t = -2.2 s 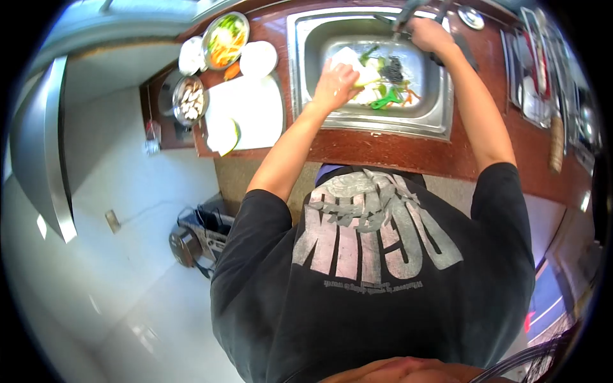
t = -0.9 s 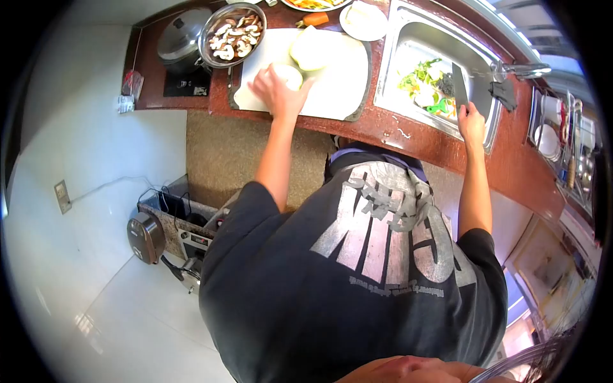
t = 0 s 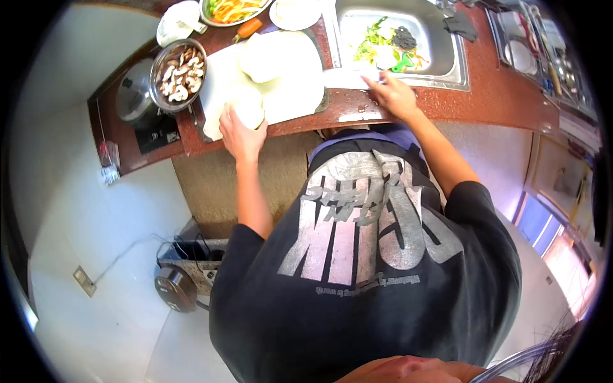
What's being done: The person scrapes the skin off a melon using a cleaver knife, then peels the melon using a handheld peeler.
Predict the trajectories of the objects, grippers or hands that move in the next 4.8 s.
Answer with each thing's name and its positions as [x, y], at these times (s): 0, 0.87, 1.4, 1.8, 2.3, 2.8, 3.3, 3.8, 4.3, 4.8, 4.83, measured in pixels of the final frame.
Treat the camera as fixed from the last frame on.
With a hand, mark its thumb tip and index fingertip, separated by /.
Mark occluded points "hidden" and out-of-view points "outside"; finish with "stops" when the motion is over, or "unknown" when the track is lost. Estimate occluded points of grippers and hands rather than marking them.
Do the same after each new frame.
green-skinned melon piece: [247, 108] [230, 123] [313, 95] [352, 59] [363, 73] [360, 71] [361, 74] [353, 77] [349, 70] [348, 78] [347, 78]
black-handled cleaver knife: [352, 79] [265, 123] stops
green handheld peeler: [402, 63] [402, 63] [359, 69] [393, 36] [447, 41] [434, 52] [476, 57] [413, 63] [410, 81] [429, 80] [423, 80]
left hand: [266, 122]/[235, 109] [236, 120]/[232, 119] [285, 117]/[303, 98] [332, 83]/[334, 62] [320, 54]/[346, 54] [322, 57]/[352, 57] [322, 50]/[360, 57] [335, 45]/[354, 65] [320, 52]/[343, 54] [322, 65]/[339, 56] [322, 65]/[340, 57]
right hand: [378, 91]/[364, 77] [403, 63]/[394, 57] [366, 77]/[362, 75] [367, 49]/[371, 47] [417, 30]/[388, 33] [406, 34]/[386, 38] [417, 18]/[381, 32] [355, 40]/[345, 41] [363, 66]/[369, 69] [369, 58]/[362, 70] [365, 62]/[360, 71]

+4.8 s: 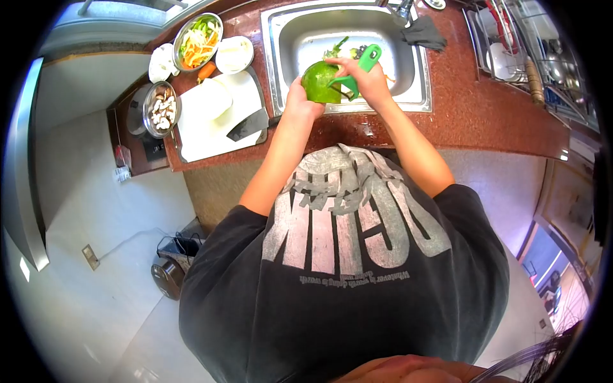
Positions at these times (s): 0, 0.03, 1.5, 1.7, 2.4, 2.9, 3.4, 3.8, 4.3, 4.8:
green-skinned melon piece: [322, 82] [321, 82] [329, 91] [341, 97] [325, 88] [320, 88] [322, 91] [326, 92] [321, 91] [321, 90]
green handheld peeler: [358, 73] [354, 74] [348, 69] [366, 47] [399, 51] [367, 42] [340, 60] [340, 51] [367, 68] [373, 50]
left hand: [308, 72]/[323, 63] [307, 72]/[324, 64] [317, 74]/[331, 71] [327, 77]/[343, 77] [313, 71]/[328, 71] [306, 73]/[318, 74] [313, 73]/[329, 71] [312, 72]/[331, 69] [304, 71]/[329, 69] [306, 72]/[324, 71]
right hand: [342, 63]/[337, 75] [339, 67]/[335, 76] [337, 64]/[340, 68] [359, 39]/[361, 49] [385, 51]/[386, 50] [358, 33]/[362, 42] [329, 50]/[330, 56] [331, 44]/[337, 52] [373, 72]/[376, 72] [362, 41]/[359, 55]

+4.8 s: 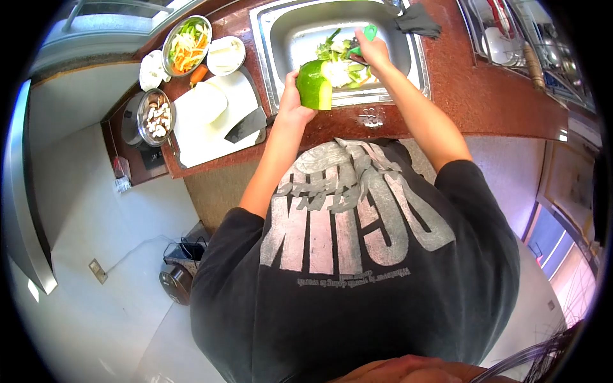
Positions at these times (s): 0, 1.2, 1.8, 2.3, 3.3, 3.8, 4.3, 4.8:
green-skinned melon piece: [314, 85] [314, 93] [323, 95] [328, 98] [330, 98] stops
green handheld peeler: [364, 41] [315, 62] [325, 70] [333, 65] [344, 64] [348, 57] [361, 51] [369, 49]
left hand: [297, 69]/[316, 66] [295, 71]/[312, 64] [301, 69]/[315, 64] [310, 72]/[326, 68] [315, 74]/[333, 72] stops
right hand: [352, 32]/[351, 47] [306, 70]/[312, 64] [314, 94]/[311, 76] [325, 88]/[319, 71] [333, 83]/[327, 76] [336, 70]/[333, 65] [347, 62]/[342, 59] [352, 60]/[345, 54]

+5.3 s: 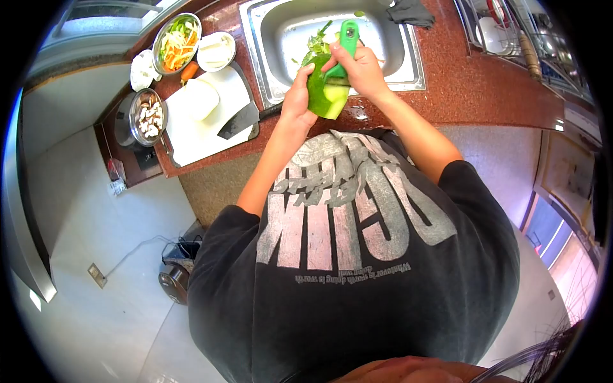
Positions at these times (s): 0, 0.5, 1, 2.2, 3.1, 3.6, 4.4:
green-skinned melon piece: [328, 88] [323, 89] [309, 81] [307, 83] [311, 87] [315, 89] [323, 96]
green handheld peeler: [345, 49] [341, 47] [333, 50] [342, 31] [347, 26] [330, 43] [346, 26]
left hand: [311, 64]/[326, 61] [311, 65]/[319, 62] [294, 65]/[300, 63] [291, 69]/[304, 62] [294, 71]/[313, 65] [297, 71]/[317, 66] [311, 78]/[330, 77]
right hand: [331, 47]/[327, 61] [330, 41]/[327, 52] [330, 40]/[322, 47] [332, 29]/[335, 41] [334, 29]/[339, 41] [319, 40]/[326, 52] [336, 29]/[342, 39]

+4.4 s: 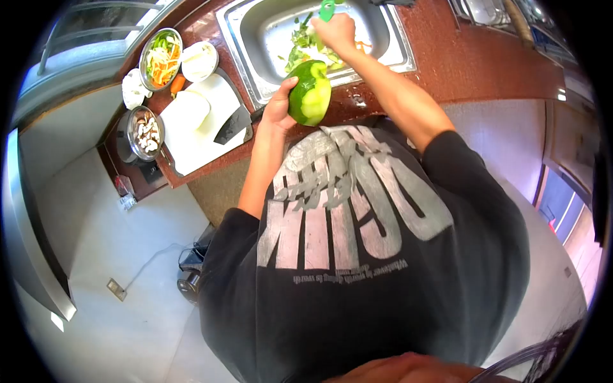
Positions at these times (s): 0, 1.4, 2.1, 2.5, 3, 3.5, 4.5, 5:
green-skinned melon piece: [309, 93] [305, 85] [300, 81] [298, 72] [312, 62] [284, 60] [288, 62] [294, 68]
green handheld peeler: [325, 16] [348, 12] [340, 22] [349, 48] [344, 57] [344, 63] [336, 17] [299, 24]
left hand: [295, 76]/[315, 72] [283, 81]/[310, 69] [277, 74]/[301, 62] [288, 73]/[304, 53] [284, 47]/[309, 51] [245, 62]/[266, 46] [262, 54]/[272, 51] [262, 56]/[286, 59]
right hand: [315, 21]/[323, 30] [336, 10]/[339, 25] [327, 19]/[329, 32] [318, 32]/[322, 52] [324, 48]/[322, 54] [330, 25]/[327, 41] [333, 5]/[330, 10] [289, 16]/[289, 22]

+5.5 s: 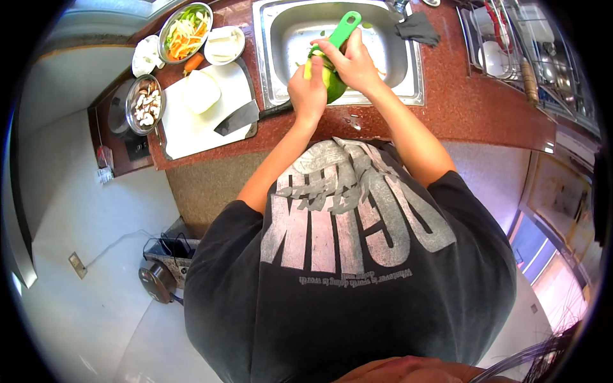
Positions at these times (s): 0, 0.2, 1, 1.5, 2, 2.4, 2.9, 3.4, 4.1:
green-skinned melon piece: [328, 80] [324, 77] [310, 81] [314, 85] [308, 85] [319, 90] [319, 87] [316, 84] [320, 91]
green handheld peeler: [337, 38] [337, 42] [352, 39] [328, 53] [358, 49] [327, 49] [359, 38] [329, 54] [344, 37]
left hand: [317, 57]/[320, 72] [343, 71]/[326, 71] [282, 66]/[299, 70] [286, 64]/[306, 67] [276, 74]/[298, 75] [291, 67]/[310, 75] [291, 70]/[308, 73] [286, 65]/[305, 70] [292, 71]/[308, 76]
right hand: [321, 43]/[340, 40] [325, 47]/[338, 41] [351, 31]/[347, 40] [310, 56]/[310, 54] [353, 51]/[362, 57] [312, 53]/[315, 53] [348, 38]/[357, 48] [316, 59]/[322, 65] [335, 44]/[342, 51]

